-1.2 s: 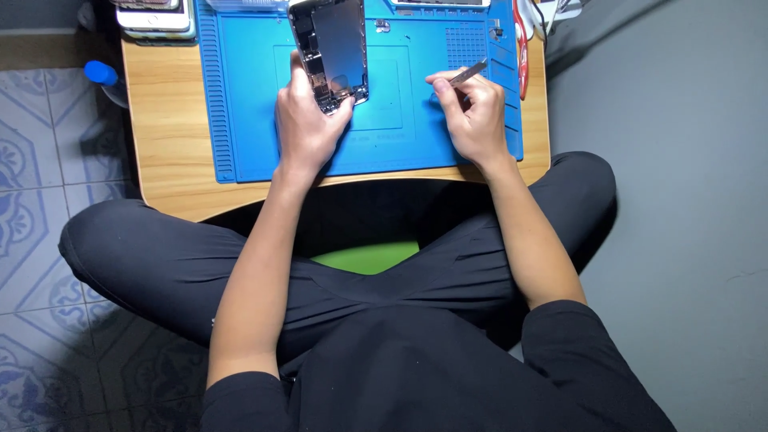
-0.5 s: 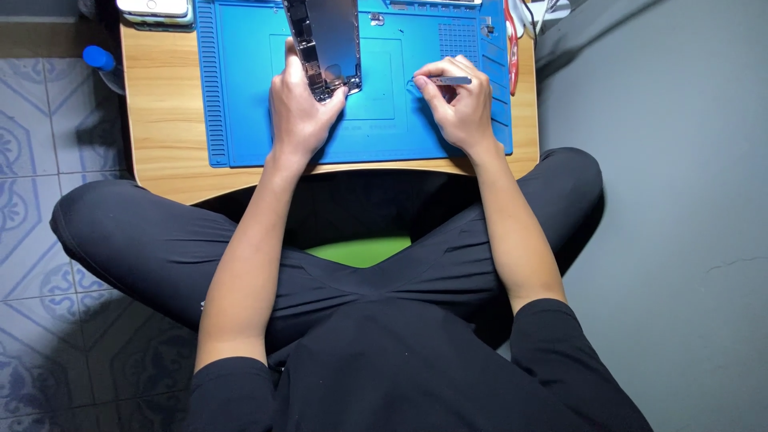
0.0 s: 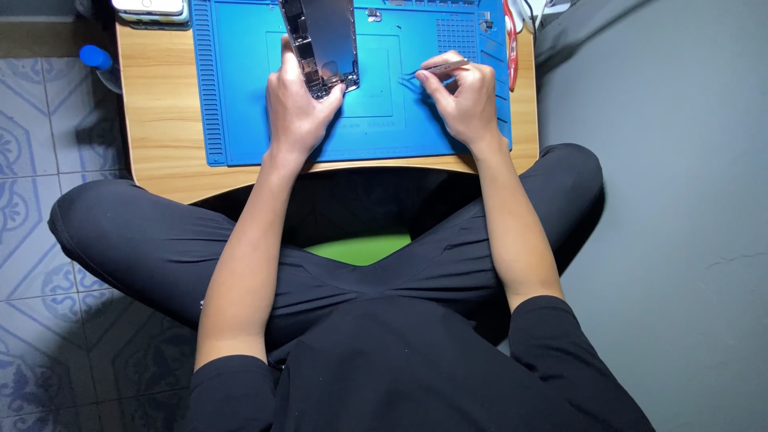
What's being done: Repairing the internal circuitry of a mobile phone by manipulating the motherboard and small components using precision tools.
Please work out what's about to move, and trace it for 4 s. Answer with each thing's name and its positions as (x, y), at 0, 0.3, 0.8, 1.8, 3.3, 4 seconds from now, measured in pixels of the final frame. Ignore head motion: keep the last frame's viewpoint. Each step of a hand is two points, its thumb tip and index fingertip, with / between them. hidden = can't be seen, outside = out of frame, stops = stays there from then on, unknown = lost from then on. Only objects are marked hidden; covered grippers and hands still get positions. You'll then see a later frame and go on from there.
metal tweezers: (437, 68) (430, 78) (419, 88) (417, 87) (389, 70) (388, 91)
right hand: (418, 72)/(421, 76) (411, 80)/(413, 84) (402, 87)/(405, 92) (400, 88)/(403, 91) (367, 73)/(367, 81) (371, 90)/(367, 88)

